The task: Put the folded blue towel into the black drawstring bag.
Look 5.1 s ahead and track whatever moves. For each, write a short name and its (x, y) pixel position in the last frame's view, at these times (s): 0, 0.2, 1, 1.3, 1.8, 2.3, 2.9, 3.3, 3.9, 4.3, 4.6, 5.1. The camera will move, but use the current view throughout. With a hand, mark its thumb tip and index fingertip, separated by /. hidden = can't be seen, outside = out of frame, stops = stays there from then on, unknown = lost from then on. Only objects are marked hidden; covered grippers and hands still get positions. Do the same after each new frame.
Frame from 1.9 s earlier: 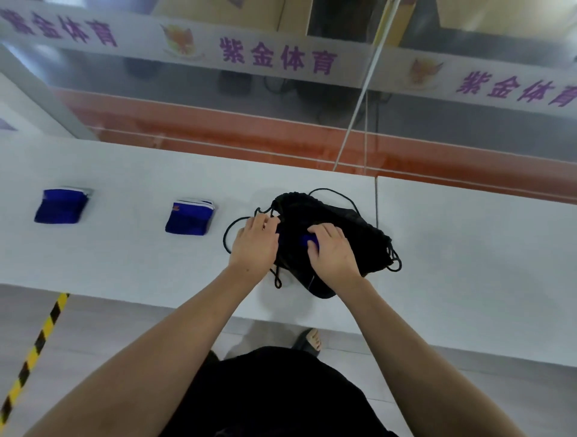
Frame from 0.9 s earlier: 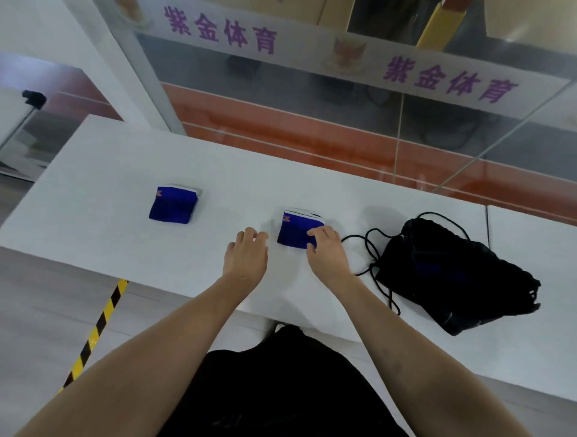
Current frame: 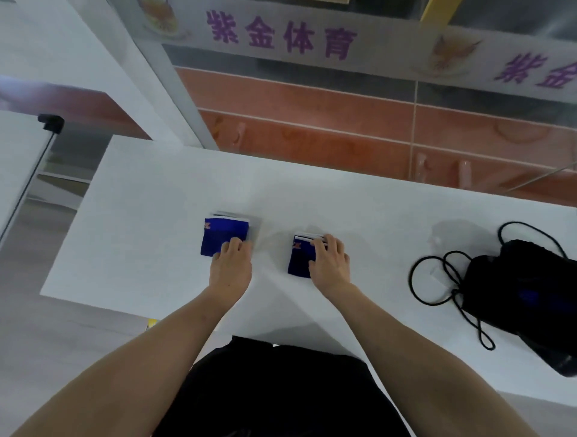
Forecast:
folded blue towel: (307, 256) (282, 253) (272, 258) (301, 275) outside outside outside outside outside outside outside outside
folded blue towel: (224, 235) (231, 237) (241, 250) (273, 260) (429, 321) (562, 332) outside outside (572, 300) (571, 302) (554, 297) (555, 299)
left hand: (242, 260)/(246, 248) (221, 247)/(229, 220) (231, 241)/(228, 229) (264, 247)/(261, 241) (427, 321)/(422, 301) (552, 332)/(549, 308) (566, 279)/(564, 262) outside (561, 296)/(567, 283) (564, 294)/(561, 291) (539, 288)/(528, 270) (516, 289)/(511, 283)
right hand: (314, 263)/(315, 245) (292, 259)/(296, 241) (287, 264)/(299, 251) (316, 276)/(327, 266) (503, 384)/(500, 368) outside outside outside outside outside outside outside/(562, 280)

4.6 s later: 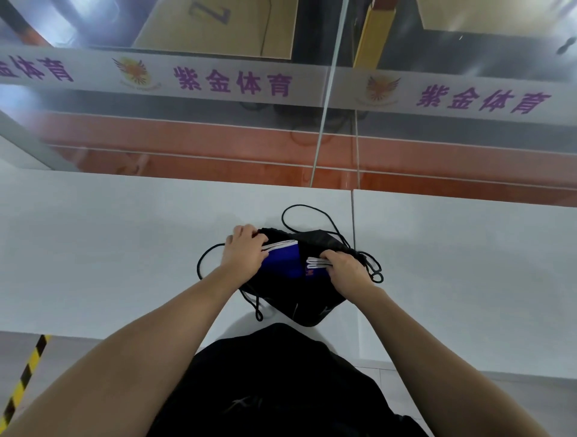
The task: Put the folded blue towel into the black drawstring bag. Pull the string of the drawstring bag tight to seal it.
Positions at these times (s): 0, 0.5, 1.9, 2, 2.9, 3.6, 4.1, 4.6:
black drawstring bag: (302, 278) (302, 278) (283, 267) (285, 269) (287, 270) (281, 246) (278, 253) (278, 250)
folded blue towel: (316, 268) (301, 268) (301, 268) (301, 268) (301, 268) hidden hidden hidden
folded blue towel: (282, 258) (273, 257) (266, 265) (263, 267) (269, 267) hidden hidden hidden
left hand: (266, 250)/(265, 238) (250, 254)/(252, 250) (239, 238)/(239, 226) (235, 241)/(236, 230) (235, 238)/(225, 250) (175, 179)/(191, 195) (197, 186)/(211, 201) (208, 203)/(213, 209)
right hand: (331, 266)/(321, 258) (292, 258)/(285, 242) (279, 267)/(271, 259) (271, 271)/(268, 260) (347, 246)/(348, 257) (380, 205)/(375, 227) (344, 219)/(343, 229) (372, 192)/(367, 197)

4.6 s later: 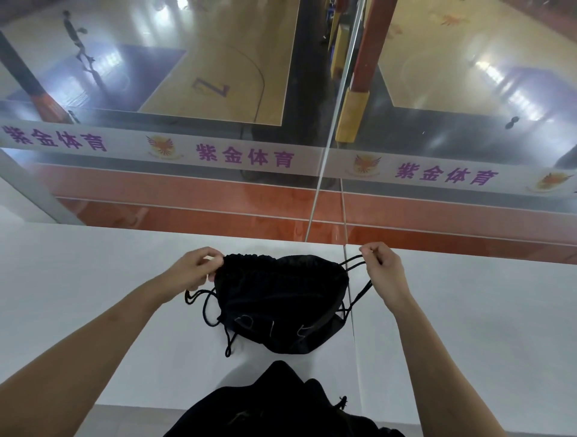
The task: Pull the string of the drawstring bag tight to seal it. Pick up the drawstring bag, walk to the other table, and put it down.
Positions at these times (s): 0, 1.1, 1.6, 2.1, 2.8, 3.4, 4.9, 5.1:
black drawstring bag: (281, 302) (279, 293) (277, 295) (265, 301) (180, 341) outside hidden hidden
left hand: (221, 257)/(224, 263) (154, 237)/(164, 249) (194, 272)/(199, 278) (205, 270)/(207, 267) (66, 368)/(65, 355) unknown
right hand: (365, 249)/(361, 253) (394, 262)/(385, 265) (347, 267)/(346, 262) (252, 260)/(263, 235) (147, 315)/(148, 291) unknown

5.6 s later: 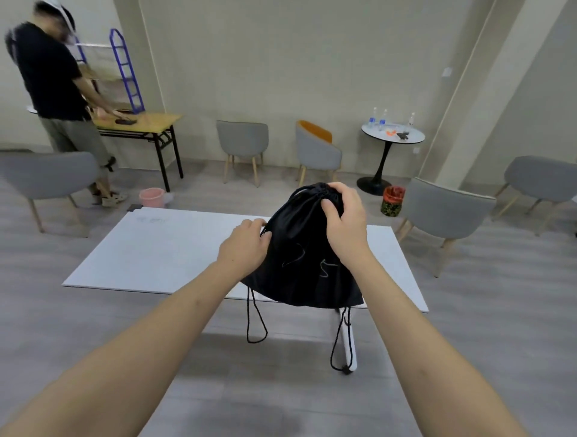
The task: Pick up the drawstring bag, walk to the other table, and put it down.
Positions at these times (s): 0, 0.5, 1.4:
black drawstring bag: (305, 250) (299, 190) (285, 233)
left hand: (267, 231)/(263, 225) (274, 180)/(271, 177) (270, 206)/(268, 204)
right hand: (328, 201)/(328, 188) (314, 153)/(313, 145) (296, 215)/(299, 210)

